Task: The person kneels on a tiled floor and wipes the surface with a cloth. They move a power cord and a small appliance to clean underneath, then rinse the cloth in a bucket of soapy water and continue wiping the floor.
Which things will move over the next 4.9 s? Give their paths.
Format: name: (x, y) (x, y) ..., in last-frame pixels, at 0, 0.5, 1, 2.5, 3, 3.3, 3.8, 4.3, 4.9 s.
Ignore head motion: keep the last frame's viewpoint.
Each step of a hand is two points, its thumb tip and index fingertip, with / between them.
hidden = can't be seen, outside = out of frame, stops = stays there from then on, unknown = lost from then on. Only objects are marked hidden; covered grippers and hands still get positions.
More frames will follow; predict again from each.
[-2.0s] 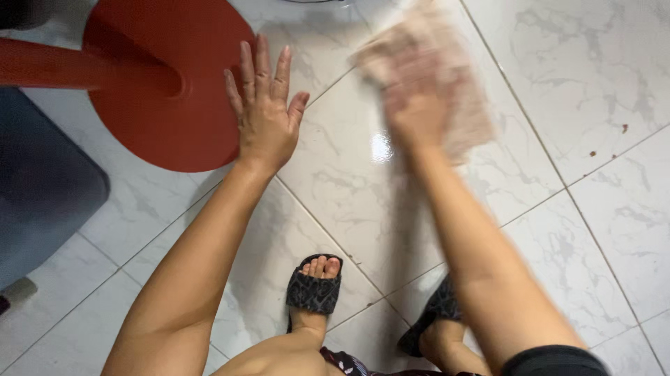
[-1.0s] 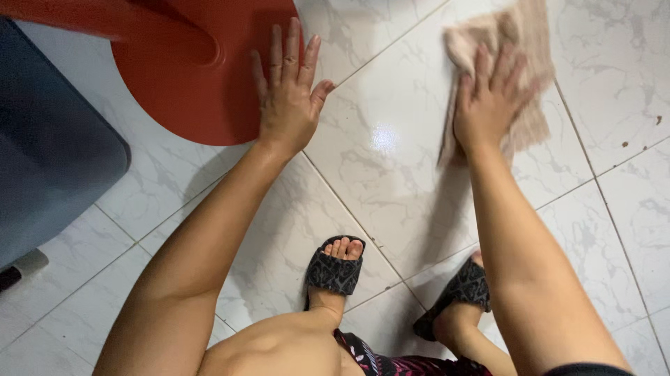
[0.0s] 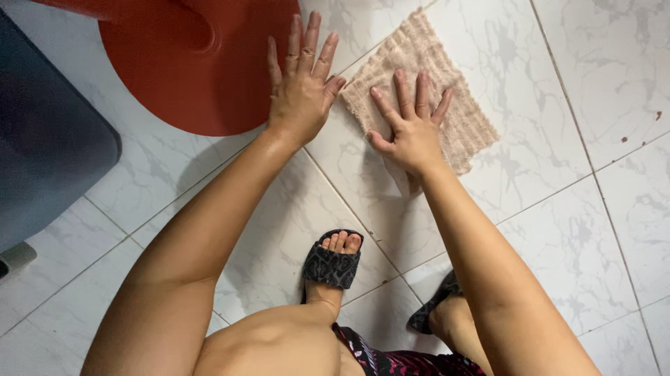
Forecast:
beige cleaning cloth: (419, 96) (419, 94) (419, 122) (653, 114) (409, 188) (466, 199) (475, 208) (548, 174) (484, 215)
left hand: (345, 79)/(335, 33) (346, 78)/(332, 32) (304, 65)/(279, 13) (384, 94)/(383, 43) (423, 113)/(436, 64) (436, 119)/(451, 75) (443, 128)/(463, 84) (434, 131)/(451, 88) (475, 142)/(502, 97)
right hand: (371, 134)/(375, 89) (374, 133)/(373, 87) (377, 143)/(377, 107) (641, 80)/outside (357, 194)/(362, 160) (435, 192)/(453, 170) (426, 209)/(452, 191) (539, 151)/(573, 135) (465, 190)/(496, 183)

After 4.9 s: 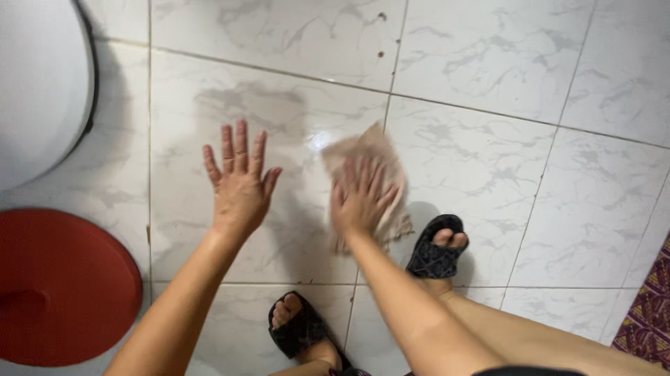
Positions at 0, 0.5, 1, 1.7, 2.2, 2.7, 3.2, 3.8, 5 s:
beige cleaning cloth: (366, 188) (387, 51) outside (481, 55) (440, 95) (510, 3) (430, 99) (477, 74) (570, 73)
left hand: (281, 170)/(260, 131) (319, 129)/(305, 83) (338, 121)/(305, 89) (354, 130)/(329, 101) (379, 119)/(358, 89) (394, 114)/(373, 84) (393, 86)/(367, 62) (421, 121)/(402, 91) (428, 121)/(417, 88)
right hand: (336, 186)/(350, 159) (357, 94)/(338, 66) (339, 31)/outside (442, 72)/(427, 47) (399, 122)/(387, 87) outside (465, 89)/(425, 90) (465, 104)/(496, 85) (534, 72)/(547, 47)

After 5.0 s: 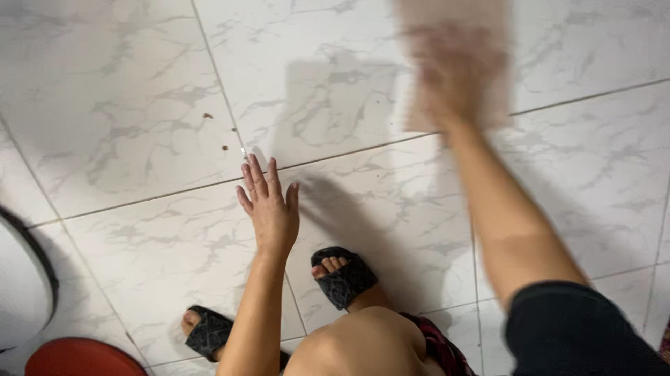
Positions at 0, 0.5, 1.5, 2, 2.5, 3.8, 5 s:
beige cleaning cloth: (454, 61) (473, 87) (138, 121) (240, 64) (197, 152) (253, 156) hidden
left hand: (295, 186)/(271, 160) (241, 191)/(217, 174) (184, 215)/(155, 207) (204, 216)/(177, 206) (215, 236)/(186, 228) (218, 234)/(186, 226) (215, 238)/(184, 231)
right hand: (409, 77)/(418, 38) (431, 86)/(455, 56) (128, 157)/(121, 149) (231, 120)/(222, 104) (192, 195)/(181, 178) (259, 193)/(231, 164) unknown

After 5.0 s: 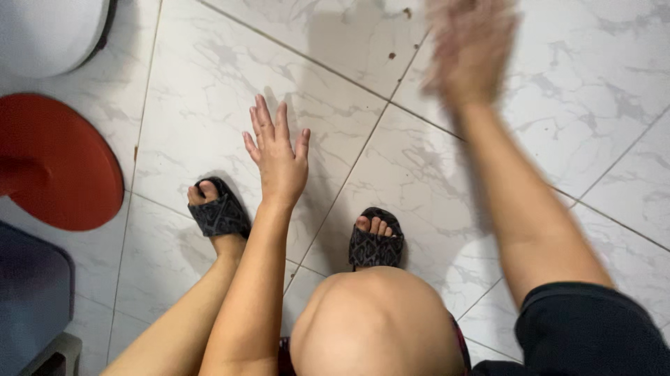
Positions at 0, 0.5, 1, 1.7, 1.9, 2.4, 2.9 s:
beige cleaning cloth: hidden (442, 166) (413, 120) outside outside outside outside
left hand: (307, 133)/(284, 103) (366, 98)/(356, 53) (383, 27)/outside (275, 9)/outside outside (242, 2)/outside outside

